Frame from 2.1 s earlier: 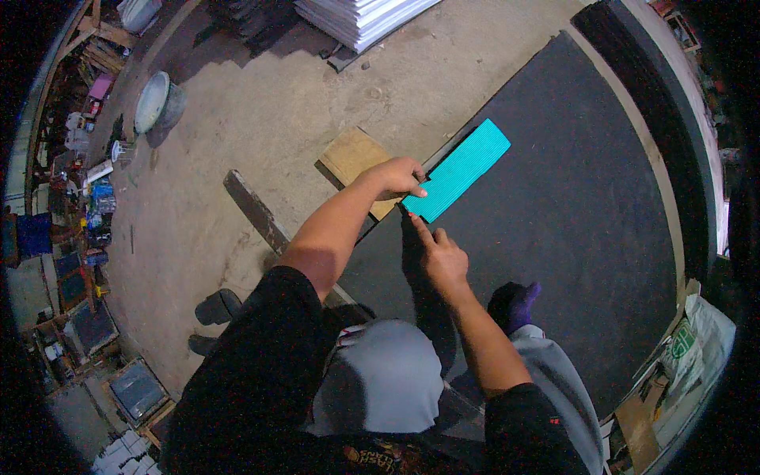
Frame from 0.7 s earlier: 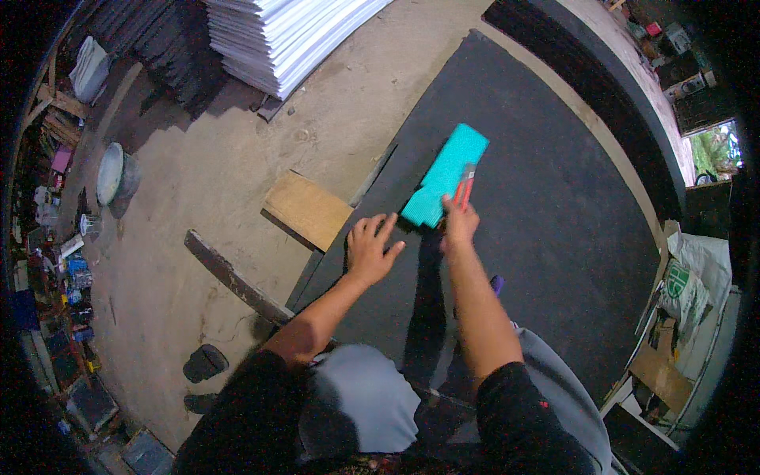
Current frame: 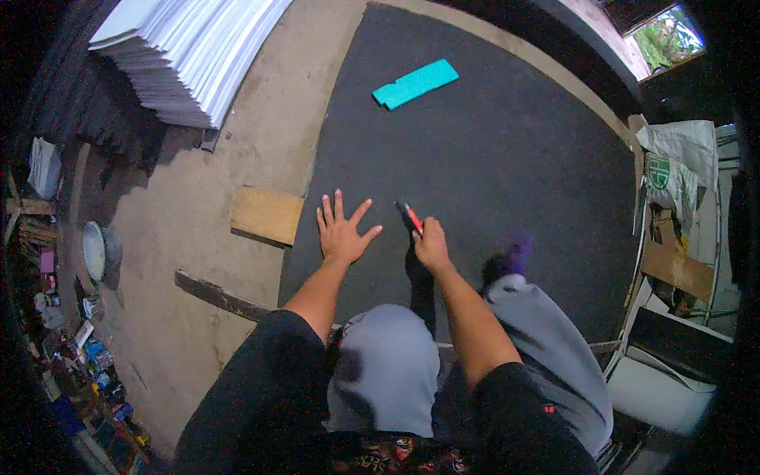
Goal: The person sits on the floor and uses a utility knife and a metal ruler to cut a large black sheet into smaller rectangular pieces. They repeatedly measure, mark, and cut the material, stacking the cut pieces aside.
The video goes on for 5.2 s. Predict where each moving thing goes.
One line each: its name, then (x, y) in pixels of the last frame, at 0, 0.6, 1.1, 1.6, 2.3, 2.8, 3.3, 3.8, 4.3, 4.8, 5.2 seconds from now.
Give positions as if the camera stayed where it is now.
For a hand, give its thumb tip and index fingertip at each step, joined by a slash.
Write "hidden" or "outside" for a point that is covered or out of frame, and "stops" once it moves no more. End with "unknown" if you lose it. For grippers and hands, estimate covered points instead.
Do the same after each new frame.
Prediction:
red utility knife: (412, 218) (409, 216) (490, 301) (508, 354) (537, 289) (547, 288) (546, 289) (549, 287) (556, 286) (561, 285) (562, 287)
long metal ruler: (335, 331) (335, 331) (442, 348) (459, 346) (498, 280) (503, 279) (499, 279) (493, 278) (465, 274) stops
left hand: (380, 229)/(369, 199) (373, 220)/(365, 194) (402, 353)/(418, 323) (373, 345)/(392, 324) (398, 272)/(420, 250) (405, 275)/(419, 244) (402, 273)/(415, 247) (409, 274)/(424, 250) (427, 278)/(428, 248) (432, 275)/(434, 246) (432, 275)/(434, 248)
right hand: (413, 231)/(423, 225) (412, 226)/(420, 219) (497, 309)/(500, 302) (507, 361)/(513, 342) (541, 298)/(547, 278) (543, 298)/(556, 278) (541, 298)/(553, 276) (546, 297)/(556, 278) (553, 298)/(564, 277) (557, 295)/(567, 276) (560, 297)/(569, 278)

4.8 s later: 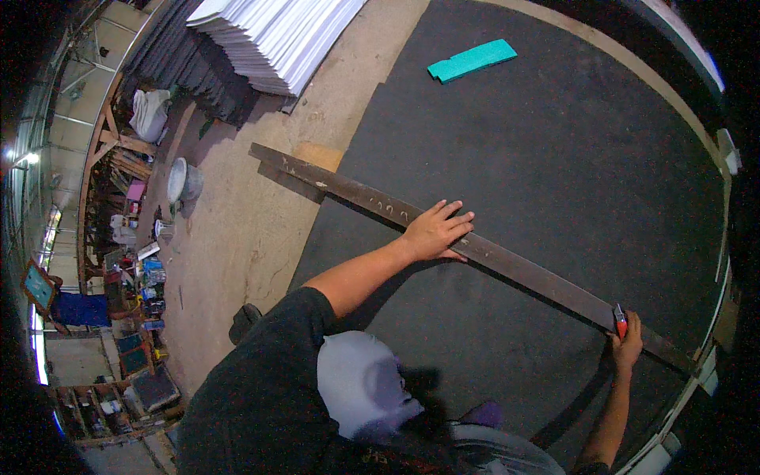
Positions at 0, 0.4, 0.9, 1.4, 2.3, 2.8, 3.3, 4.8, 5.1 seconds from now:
red utility knife: (621, 324) (622, 326) (621, 321) (617, 320) (622, 323) (631, 327) (623, 338) (561, 270) (507, 247)
long metal ruler: (499, 260) (502, 264) (552, 286) (548, 288) (543, 289) (535, 285) (546, 302) (481, 262) (453, 249)
left hand: (463, 259)/(470, 224) (461, 258)/(468, 227) (440, 248)/(461, 219) (422, 247)/(442, 219) (438, 251)/(450, 217) (459, 232)/(463, 195) (450, 242)/(458, 204) (475, 250)/(479, 213) (473, 242)/(474, 206)
right hand: (614, 336)/(630, 312) (616, 339)/(632, 315) (615, 335)/(633, 307) (610, 334)/(626, 312) (612, 331)/(629, 313) (619, 325)/(647, 328) (613, 336)/(640, 341) (558, 281)/(573, 258) (509, 257)/(520, 235)

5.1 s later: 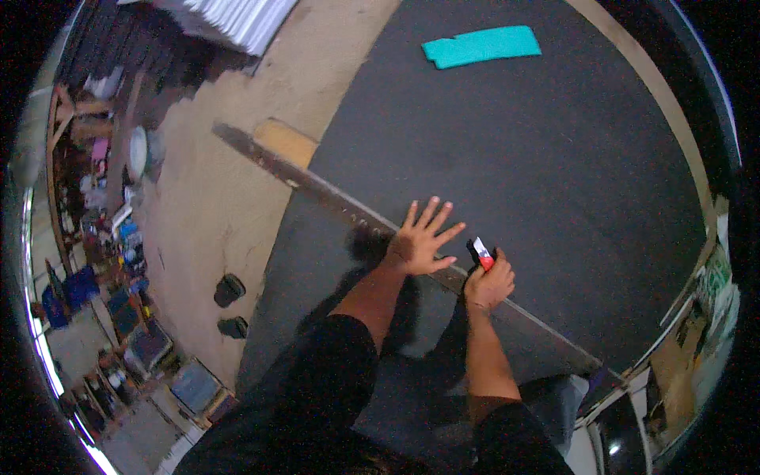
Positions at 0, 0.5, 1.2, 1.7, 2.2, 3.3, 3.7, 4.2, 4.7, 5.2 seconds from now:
red utility knife: (484, 258) (488, 253) (492, 254) (495, 260) (498, 263) (322, 177) (318, 176) (328, 185) (401, 236) (495, 301)
long metal ruler: (433, 264) (404, 239) (410, 240) (414, 246) (409, 243) (390, 232) (389, 232) (394, 244) (418, 258) (426, 269)
left hand: (453, 258)/(462, 223) (279, 158)/(264, 177) (274, 158)/(274, 160) (290, 152)/(272, 164) (292, 154)/(271, 168) (285, 154)/(275, 171) (282, 154)/(273, 170) (280, 154)/(273, 168) (274, 154)/(274, 168) (258, 143)/(265, 161)
right hand: (484, 268)/(500, 250) (486, 261)/(500, 247) (489, 263)/(503, 249) (492, 267)/(505, 254) (493, 270)/(507, 253) (330, 190)/(332, 173) (326, 186)/(332, 182) (334, 193)/(343, 191) (415, 255)/(419, 246) (511, 323)/(510, 310)

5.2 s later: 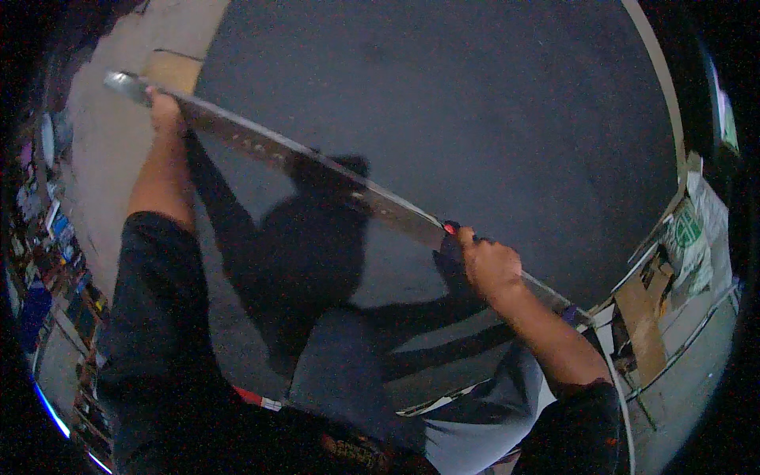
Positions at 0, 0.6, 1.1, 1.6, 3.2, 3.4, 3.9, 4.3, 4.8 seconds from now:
red utility knife: (452, 229) (533, 291) (526, 292) (519, 296) (566, 312) (569, 313) (583, 321) (610, 325) (548, 292)
long metal ruler: (362, 196) (371, 219) (425, 252) (456, 273) (465, 275) (461, 273) (462, 275) (474, 272) (450, 261)
left hand: (154, 81)/(167, 101) (135, 84)/(142, 97) (277, 131)/(252, 109) (397, 192)/(373, 163) (374, 176)/(365, 146) (353, 169)/(343, 138) (347, 164)/(339, 133) (387, 176)/(380, 145) (456, 218)/(447, 185)
right hand: (475, 256)/(472, 240) (543, 307)/(542, 289) (534, 308)/(533, 294) (523, 301)/(521, 295) (572, 321)/(572, 311) (576, 323)/(575, 315) (586, 329)/(587, 321) (607, 334)/(610, 327) (548, 301)/(555, 291)

